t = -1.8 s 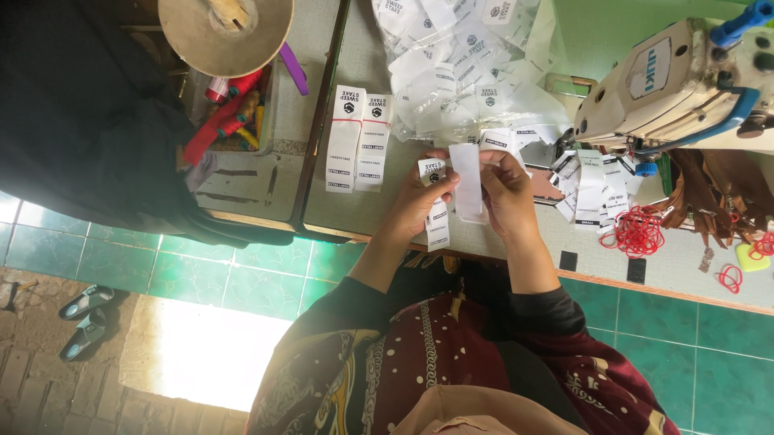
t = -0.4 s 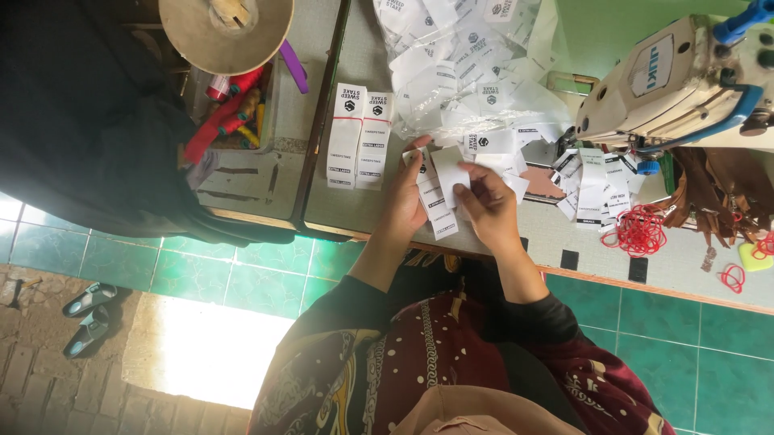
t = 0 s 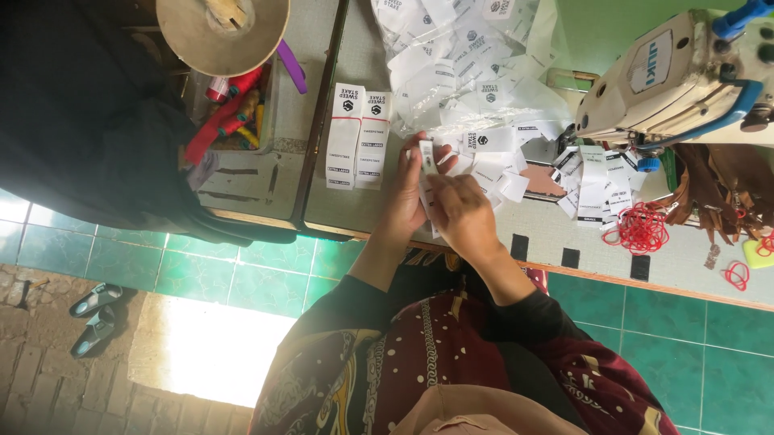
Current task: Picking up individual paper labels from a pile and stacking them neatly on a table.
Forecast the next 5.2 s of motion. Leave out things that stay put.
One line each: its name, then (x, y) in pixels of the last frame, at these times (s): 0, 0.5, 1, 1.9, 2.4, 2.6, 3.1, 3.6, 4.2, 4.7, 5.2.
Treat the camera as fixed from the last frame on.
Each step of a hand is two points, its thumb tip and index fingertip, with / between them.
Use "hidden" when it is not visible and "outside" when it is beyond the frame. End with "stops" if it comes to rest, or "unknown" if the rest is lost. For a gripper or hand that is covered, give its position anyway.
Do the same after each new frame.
white printed paper label: (486, 172) (486, 172) (486, 173) (427, 176) (421, 188) (421, 187) hidden hidden hidden hidden hidden
white printed paper label: hidden hidden hidden hidden hidden hidden (483, 184) (480, 184) (470, 181) stops
left hand: (415, 148)/(419, 134) (422, 151)/(421, 143) (432, 155)/(435, 147) (410, 151)/(414, 140) (402, 148)/(408, 137) (410, 148)/(403, 133) (405, 148)/(415, 144) (408, 148)/(420, 141) (413, 147)/(419, 147) (424, 150)/(425, 153) (423, 150)/(425, 154)
right hand: (439, 189)/(430, 178) (510, 165)/(509, 141) (501, 149)/(501, 136) (423, 184)/(425, 181) (431, 195)/(422, 183) (436, 190)/(429, 185) (510, 177)/(504, 162) (497, 194)/(468, 173) (464, 199)/(465, 175) (469, 196)/(461, 172) (474, 185)/(476, 180)

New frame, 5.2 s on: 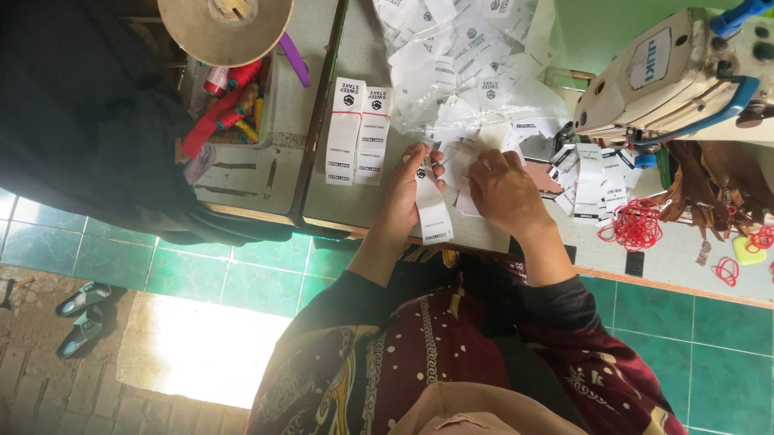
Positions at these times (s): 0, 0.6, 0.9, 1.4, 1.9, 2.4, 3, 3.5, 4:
stack of white printed labels: (431, 201) (436, 212) (436, 211) (436, 207) (437, 207) (430, 198) (431, 198) (425, 188) (422, 187)
white printed paper label: (467, 173) (475, 171) (472, 173) (470, 165) (475, 162) (481, 164) (431, 192) (425, 187) hidden
left hand: (424, 146)/(426, 150) (468, 173)/(451, 163) (465, 176)/(451, 162) (456, 169)/(441, 156) (456, 164)/(444, 147) (412, 142)/(435, 140) (418, 143)/(427, 133) (408, 144)/(414, 130) (401, 140)/(415, 133)
right hand: (475, 181)/(476, 177) (466, 187)/(465, 190) (466, 193)/(467, 198) (476, 160)/(492, 137) (481, 159)/(479, 140) (476, 149)/(476, 138) (425, 181)/(421, 148) (431, 189)/(434, 164) (434, 211)/(435, 191)

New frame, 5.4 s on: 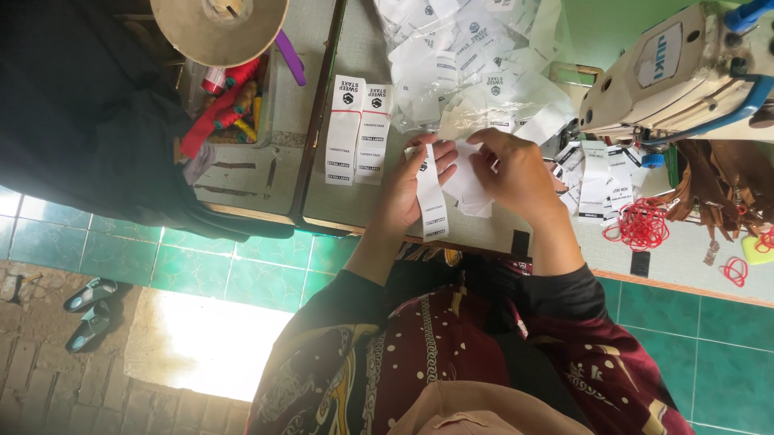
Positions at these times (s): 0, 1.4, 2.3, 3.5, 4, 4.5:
white printed paper label: (467, 167) (425, 187) hidden hidden hidden hidden
white printed paper label: hidden (470, 164) (430, 189) (429, 195) hidden hidden
white printed paper label: hidden hidden hidden (493, 156) (428, 186) (432, 190)
left hand: (424, 144)/(432, 138) (417, 145)/(412, 126) (411, 143)/(418, 133) (419, 147)/(423, 139) (417, 143)/(425, 138) (415, 139)/(426, 128)
right hand: (479, 159)/(472, 145) (462, 171)/(462, 163) (443, 153)/(436, 149) (491, 137)/(495, 118) (441, 178)/(431, 172) (426, 172)/(422, 146)

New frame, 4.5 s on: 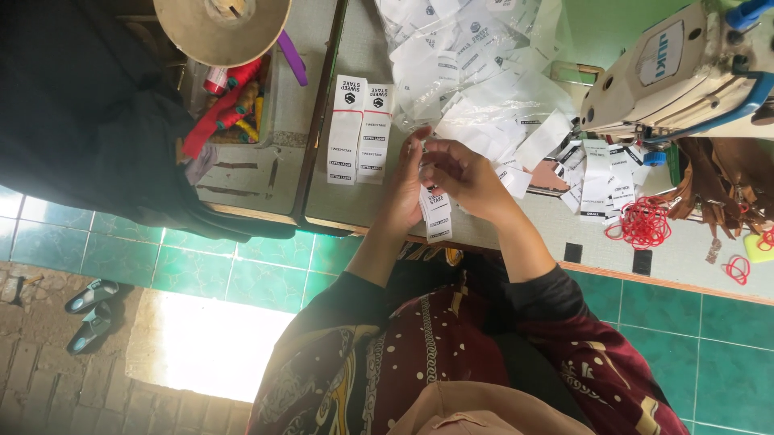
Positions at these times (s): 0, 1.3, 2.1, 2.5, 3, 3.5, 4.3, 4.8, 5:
white printed paper label: hidden hidden hidden hidden (486, 153) (478, 164) (437, 182) (426, 189) (425, 195)
left hand: (416, 140)/(426, 129) (443, 165)/(435, 136) (422, 148)/(422, 129) (407, 143)/(418, 142) (418, 147)/(424, 136) (420, 145)/(429, 134) (418, 140)/(445, 135) (403, 141)/(409, 128) (402, 142)/(407, 132)
right hand: (427, 173)/(423, 147) (446, 177)/(442, 163) (433, 198)/(423, 190) (496, 152)/(495, 144) (482, 152)/(490, 137) (489, 160)/(485, 154) (441, 155)/(438, 152) (426, 191)/(434, 156) (463, 179)/(463, 164)

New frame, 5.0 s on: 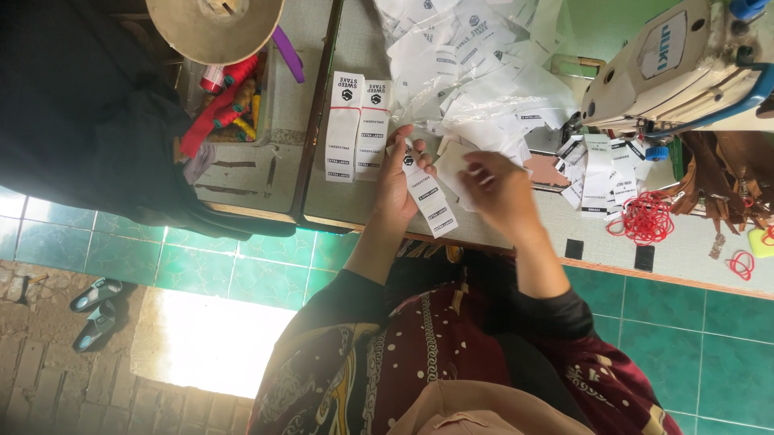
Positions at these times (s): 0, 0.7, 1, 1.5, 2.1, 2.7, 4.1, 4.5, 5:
white printed paper label: hidden (495, 180) (489, 186) (484, 182) (475, 154) (450, 160) (432, 165) (428, 163) (426, 180)
left hand: (402, 138)/(407, 128) (398, 136)/(413, 133) (398, 136)/(413, 133) (400, 136)/(414, 133) (402, 136)/(417, 134) (440, 147)/(441, 144) (434, 145)/(443, 137) (419, 136)/(436, 131) (409, 139)/(414, 124)
right hand: (464, 176)/(464, 160) (491, 186)/(495, 176) (470, 188)/(479, 174) (465, 198)/(485, 183) (485, 164)/(498, 167) (450, 178)/(451, 181) (445, 178)/(451, 155) (438, 179)/(449, 153) (431, 184)/(444, 158)

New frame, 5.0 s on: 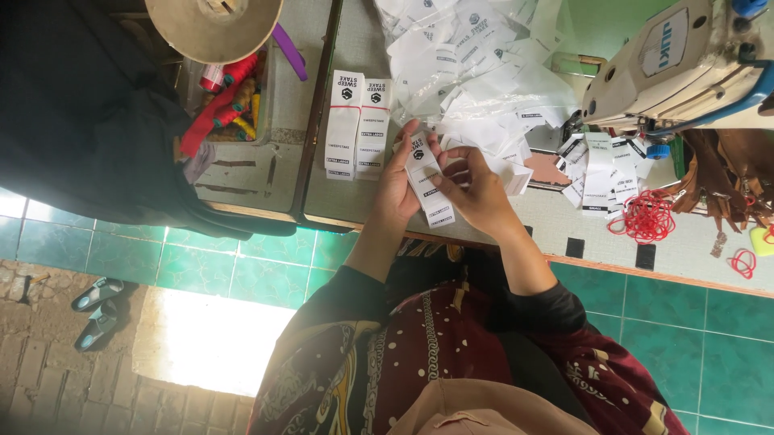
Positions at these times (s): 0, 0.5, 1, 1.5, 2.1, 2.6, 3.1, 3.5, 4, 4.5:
stack of white printed labels: (428, 182) (426, 184) (420, 183) (420, 185) (423, 185) (422, 183) (422, 183) (424, 187) (431, 192) (444, 198)
white printed paper label: hidden hidden hidden hidden (490, 146) (483, 162) (483, 159) stops
left hand: (409, 137)/(414, 122) (409, 137)/(410, 124) (404, 136)/(409, 124) (404, 137)/(411, 125) (406, 137)/(412, 124) (406, 137)/(413, 125) (407, 136)/(414, 124) (420, 140)/(424, 128) (438, 145)/(437, 139) (467, 153)/(458, 139)
right hand: (432, 181)/(445, 155) (430, 191)/(430, 181) (480, 184)/(507, 153) (475, 189)/(491, 174) (515, 172)/(499, 157) (502, 160)/(501, 146) (483, 158)/(486, 143) (483, 162)/(490, 145) (482, 162)/(488, 150) (487, 159)/(491, 152)

